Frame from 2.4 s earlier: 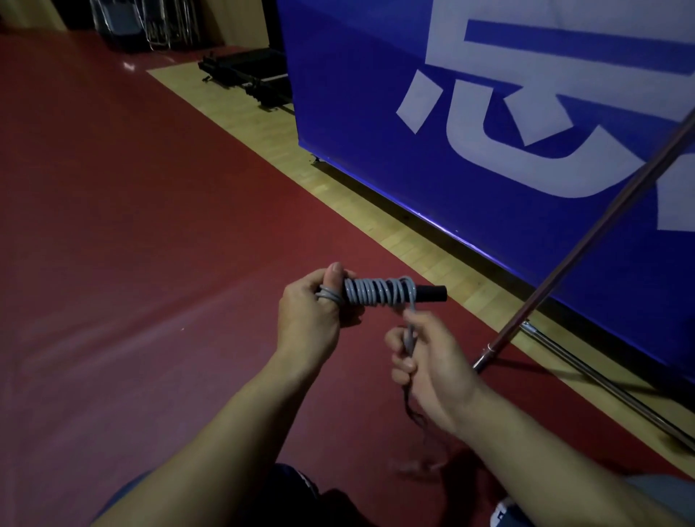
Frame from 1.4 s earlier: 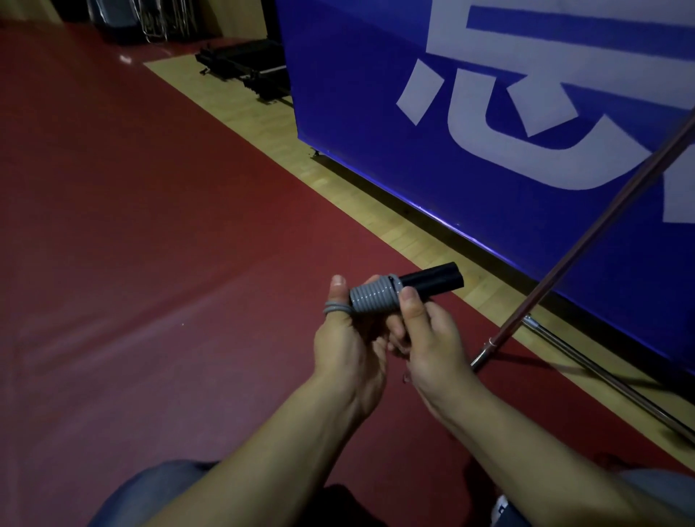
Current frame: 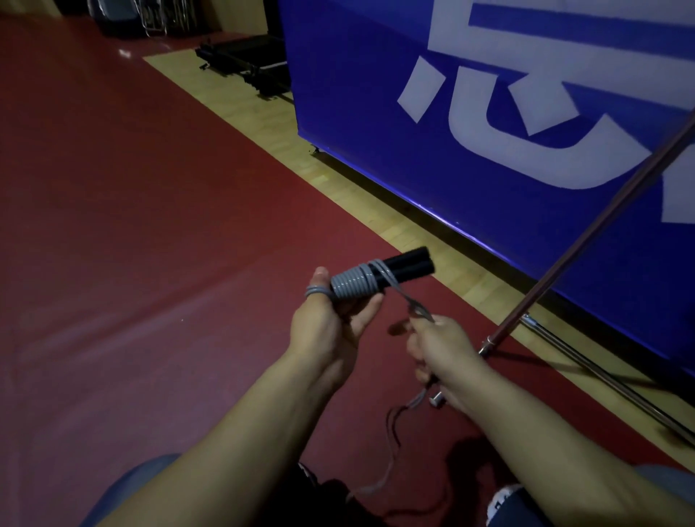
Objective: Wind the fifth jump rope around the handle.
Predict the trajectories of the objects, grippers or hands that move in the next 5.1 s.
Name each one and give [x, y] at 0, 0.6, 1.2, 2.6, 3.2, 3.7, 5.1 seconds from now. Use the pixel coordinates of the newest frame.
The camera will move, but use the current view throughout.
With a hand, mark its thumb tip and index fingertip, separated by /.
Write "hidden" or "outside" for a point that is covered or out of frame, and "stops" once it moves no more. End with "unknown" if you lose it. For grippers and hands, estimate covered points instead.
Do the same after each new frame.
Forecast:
gray jump rope with black handles: [369, 279] [405, 301] [381, 324] [342, 267] [338, 268] [363, 266] [376, 339]
left hand: [330, 267]/[349, 277] [360, 261]/[392, 285] [376, 276]/[387, 319] [298, 262]/[311, 266] [298, 266]/[314, 271] [319, 257]/[337, 274] [351, 290]/[354, 327]
right hand: [410, 315]/[392, 330] [419, 301]/[404, 308] [433, 309]/[420, 255] [419, 291]/[403, 300] [421, 295]/[404, 282] [405, 308]/[405, 336] [420, 321]/[415, 309]

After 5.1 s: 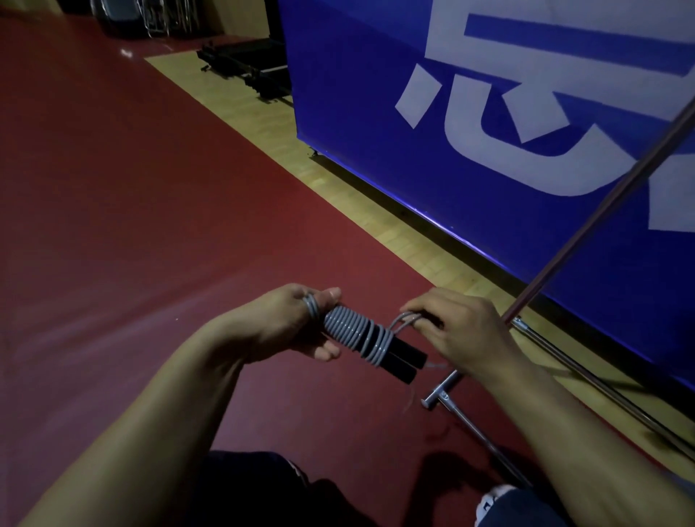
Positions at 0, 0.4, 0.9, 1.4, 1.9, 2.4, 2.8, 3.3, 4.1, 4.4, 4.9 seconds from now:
gray jump rope with black handles: [366, 337] [366, 303] [363, 312] [338, 275] [357, 275] [297, 251] [323, 259] [317, 254] [306, 259] [299, 258] [307, 256]
left hand: [342, 288]/[345, 325] [324, 271]/[336, 281] [336, 276]/[365, 295] [306, 256]/[329, 252] [324, 251]/[349, 251] [273, 243]/[295, 233] [293, 247]/[318, 237] [282, 235]/[308, 233] [276, 252]/[297, 241] [272, 255]/[292, 241] [274, 251]/[291, 235]
right hand: [409, 320]/[404, 308] [395, 315]/[386, 301] [387, 323]/[384, 302] [382, 318]/[364, 359] [386, 342]/[371, 343] [370, 318]/[360, 323] [408, 311]/[389, 288] [397, 316]/[401, 337] [401, 318]/[380, 322] [385, 316]/[366, 293] [389, 290]/[363, 311]

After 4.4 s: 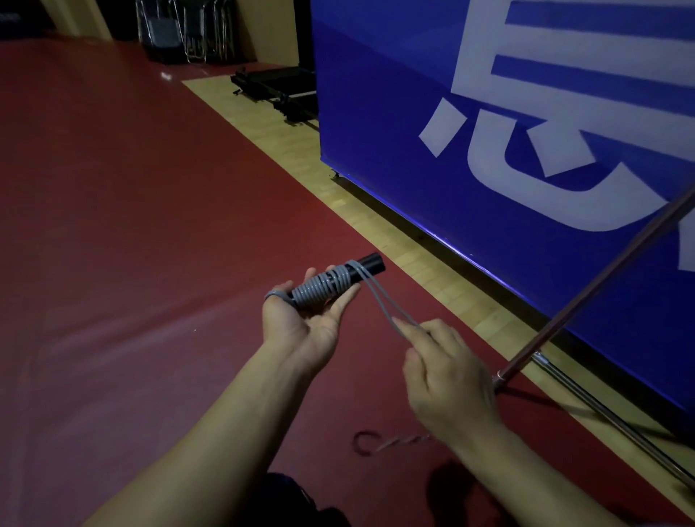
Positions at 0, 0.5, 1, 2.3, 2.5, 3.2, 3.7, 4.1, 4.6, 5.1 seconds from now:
gray jump rope with black handles: [331, 283] [339, 281] [377, 311] [383, 326] [364, 303] [350, 290] [377, 299] [316, 274] [339, 282] [330, 281]
left hand: [305, 278]/[324, 266] [308, 274]/[325, 260] [351, 283]/[366, 285] [353, 300]/[393, 308] [333, 284]/[362, 286] [323, 277]/[353, 274] [349, 279]/[392, 281] [289, 265]/[318, 259] [310, 269]/[346, 265] [302, 266]/[335, 262]
right hand: [414, 345]/[394, 321] [419, 320]/[391, 339] [434, 347]/[417, 339] [407, 344]/[413, 312] [408, 334]/[403, 368] [432, 335]/[413, 332] [410, 344]/[401, 354] [412, 334]/[389, 315] [423, 344]/[404, 343] [400, 353]/[393, 359]

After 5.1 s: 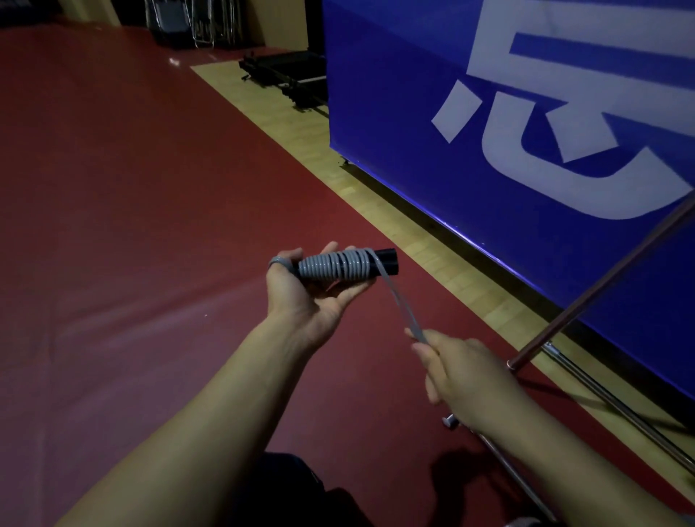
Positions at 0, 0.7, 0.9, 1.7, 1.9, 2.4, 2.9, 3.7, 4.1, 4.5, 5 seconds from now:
gray jump rope with black handles: [342, 265] [348, 266] [370, 281] [362, 277] [356, 273] [352, 271] [396, 345] [386, 294] [413, 322] [388, 435] [392, 358]
left hand: [315, 250]/[347, 246] [315, 249]/[347, 243] [333, 252]/[368, 254] [332, 259]/[360, 254] [328, 261]/[353, 251] [323, 262]/[346, 249] [368, 294]/[395, 315] [354, 284]/[370, 275] [392, 284]/[407, 294] [389, 379]/[400, 399] [381, 325]/[387, 344]
right hand: [413, 338]/[405, 344] [415, 350]/[402, 346] [403, 389]/[412, 392] [465, 318]/[455, 319] [407, 354]/[412, 357] [396, 341]/[406, 338] [459, 331]/[467, 328] [392, 368]/[382, 382] [426, 353]/[414, 363] [437, 367]/[460, 380] [419, 385]/[419, 384]

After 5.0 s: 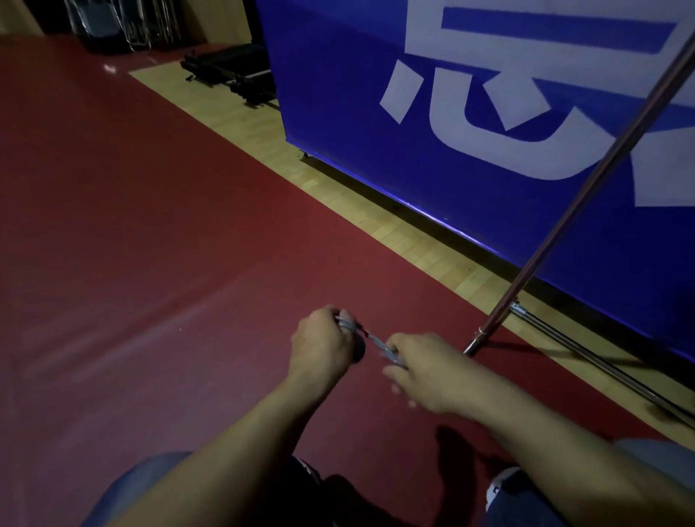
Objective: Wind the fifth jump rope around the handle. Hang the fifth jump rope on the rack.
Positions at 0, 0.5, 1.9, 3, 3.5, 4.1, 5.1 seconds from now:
gray jump rope with black handles: [354, 342] [404, 314] [394, 299] [432, 401] [560, 443] [582, 497] [554, 466]
left hand: [340, 312]/[349, 330] [361, 278]/[390, 292] [341, 274]/[373, 285] [424, 335]/[424, 349] [517, 345]/[479, 371] [567, 502]/[497, 475] [551, 481]/[497, 460]
right hand: [381, 363]/[382, 362] [356, 371]/[346, 357] [362, 360]/[356, 356] [414, 319]/[397, 304] [510, 341]/[484, 361] [551, 401]/[540, 429] [530, 374]/[522, 410]

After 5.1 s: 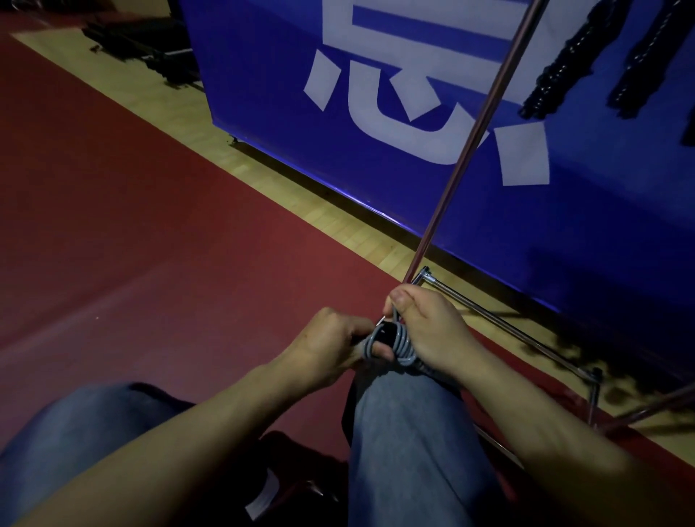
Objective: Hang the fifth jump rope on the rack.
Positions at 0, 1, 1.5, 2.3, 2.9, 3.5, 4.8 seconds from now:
gray jump rope with black handles: [404, 347] [374, 328] [402, 349] [382, 345] [384, 355] [369, 324] [309, 299]
left hand: [397, 351]/[371, 353] [367, 313]/[356, 320] [374, 313]/[381, 309] [362, 316]/[364, 306] [355, 318]/[365, 306] [328, 285]/[340, 284] [283, 257]/[303, 260]
right hand: [392, 288]/[386, 314] [373, 281]/[357, 274] [381, 287]/[366, 292] [357, 299]/[354, 285] [357, 305]/[346, 293] [372, 305]/[361, 291] [330, 325]/[310, 319]

